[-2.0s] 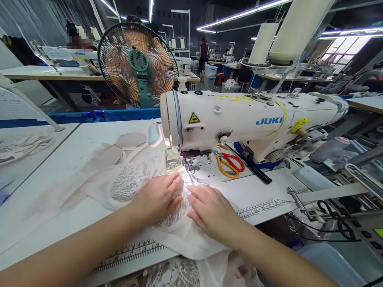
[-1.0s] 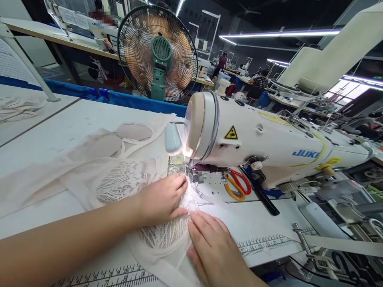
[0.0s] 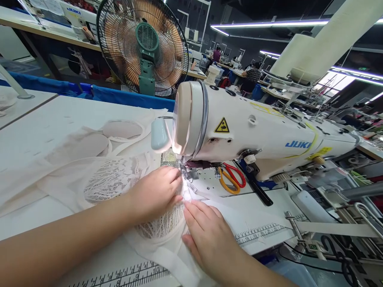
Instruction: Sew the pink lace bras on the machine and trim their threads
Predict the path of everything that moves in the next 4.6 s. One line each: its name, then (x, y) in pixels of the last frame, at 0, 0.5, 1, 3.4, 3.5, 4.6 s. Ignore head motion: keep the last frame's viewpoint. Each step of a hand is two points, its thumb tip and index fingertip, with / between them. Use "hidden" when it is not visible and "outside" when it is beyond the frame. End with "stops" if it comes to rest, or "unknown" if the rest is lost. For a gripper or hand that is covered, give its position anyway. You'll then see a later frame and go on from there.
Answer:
pink lace bra: (141, 199) (146, 191) (152, 178) (153, 176) (156, 175) (165, 174)
left hand: (179, 196)/(178, 187) (146, 231)/(152, 198) (141, 199)/(152, 175) unknown
right hand: (185, 232)/(181, 211) (191, 238)/(185, 221) (184, 224)/(183, 216) (177, 213)/(178, 207) (178, 214)/(179, 205) (193, 203)/(191, 202)

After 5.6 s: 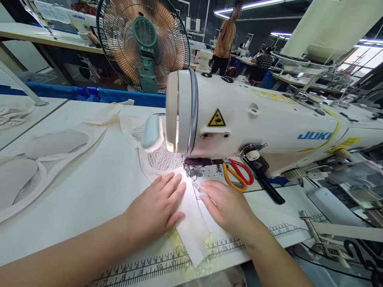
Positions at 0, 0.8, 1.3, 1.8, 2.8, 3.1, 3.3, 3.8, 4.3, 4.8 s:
pink lace bra: (166, 163) (168, 161) (166, 160) (164, 160) (165, 160) (162, 158) (161, 156) (154, 151) (150, 143) (150, 143)
left hand: (183, 213)/(185, 186) (173, 189)/(177, 181) (161, 174)/(157, 182) unknown
right hand: (204, 195)/(199, 194) (202, 198)/(198, 199) (204, 195)/(199, 195) (204, 215)/(196, 216) (208, 259)/(194, 247) (208, 255)/(196, 245) (210, 249)/(198, 241) (210, 241)/(200, 233) (197, 213)/(193, 198) (189, 212)/(190, 194)

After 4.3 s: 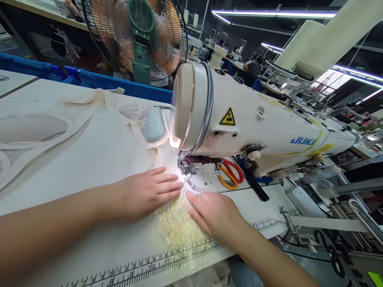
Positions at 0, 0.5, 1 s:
right hand: (192, 211)/(187, 196) (183, 210)/(184, 192) (181, 210)/(184, 187)

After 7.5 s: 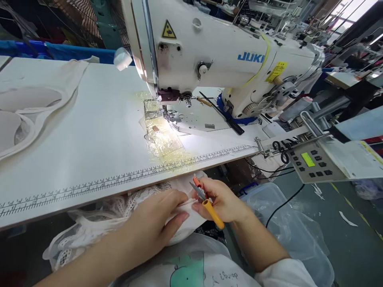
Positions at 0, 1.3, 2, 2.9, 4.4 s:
pink lace bra: (144, 215) (175, 215) (181, 216) (174, 221) (140, 240)
red and yellow scissors: (205, 201) (212, 206) (224, 193) (211, 200) (223, 206)
left hand: (179, 211)/(185, 207) (184, 191)/(176, 197) (176, 198)/(181, 201) (182, 207)/(183, 205) (127, 228)/(127, 230)
right hand: (192, 207)/(200, 202) (206, 237)/(215, 208) (215, 217)/(222, 196) (191, 209)/(200, 200) (208, 209)/(211, 213)

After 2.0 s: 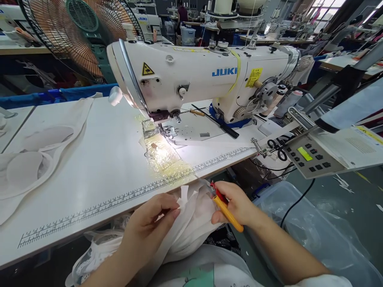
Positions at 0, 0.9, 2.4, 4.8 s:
pink lace bra: (180, 227) (173, 233) (147, 255) (157, 251)
red and yellow scissors: (220, 201) (206, 209) (224, 214) (174, 235)
left hand: (174, 210)/(178, 213) (181, 219)/(182, 217) (133, 244)/(134, 246) (151, 246)/(156, 248)
right hand: (210, 225)/(221, 204) (188, 220)/(196, 210) (210, 218)/(214, 222) (169, 240)/(176, 235)

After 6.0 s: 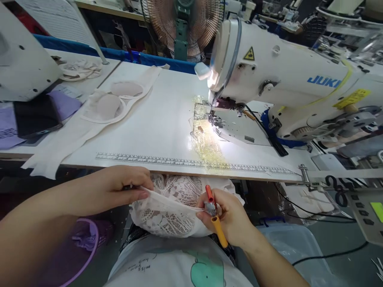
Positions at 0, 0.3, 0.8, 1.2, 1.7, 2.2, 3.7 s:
pink lace bra: (174, 211) (159, 219) (157, 220) (163, 220) (165, 224) (163, 225) (172, 221)
red and yellow scissors: (213, 212) (214, 220) (216, 221) (217, 221) (217, 222) (217, 213) (221, 202)
left hand: (148, 193)/(152, 199) (143, 192)/(141, 193) (146, 190)/(145, 189) (152, 197)/(148, 193) (156, 198)/(155, 197) (159, 193)/(156, 200) (179, 194)/(173, 197)
right hand: (199, 216)/(207, 215) (197, 217)/(205, 221) (199, 218)/(205, 223) (197, 218)/(209, 224) (196, 222)/(204, 226) (193, 220)/(209, 220) (202, 209)/(225, 203)

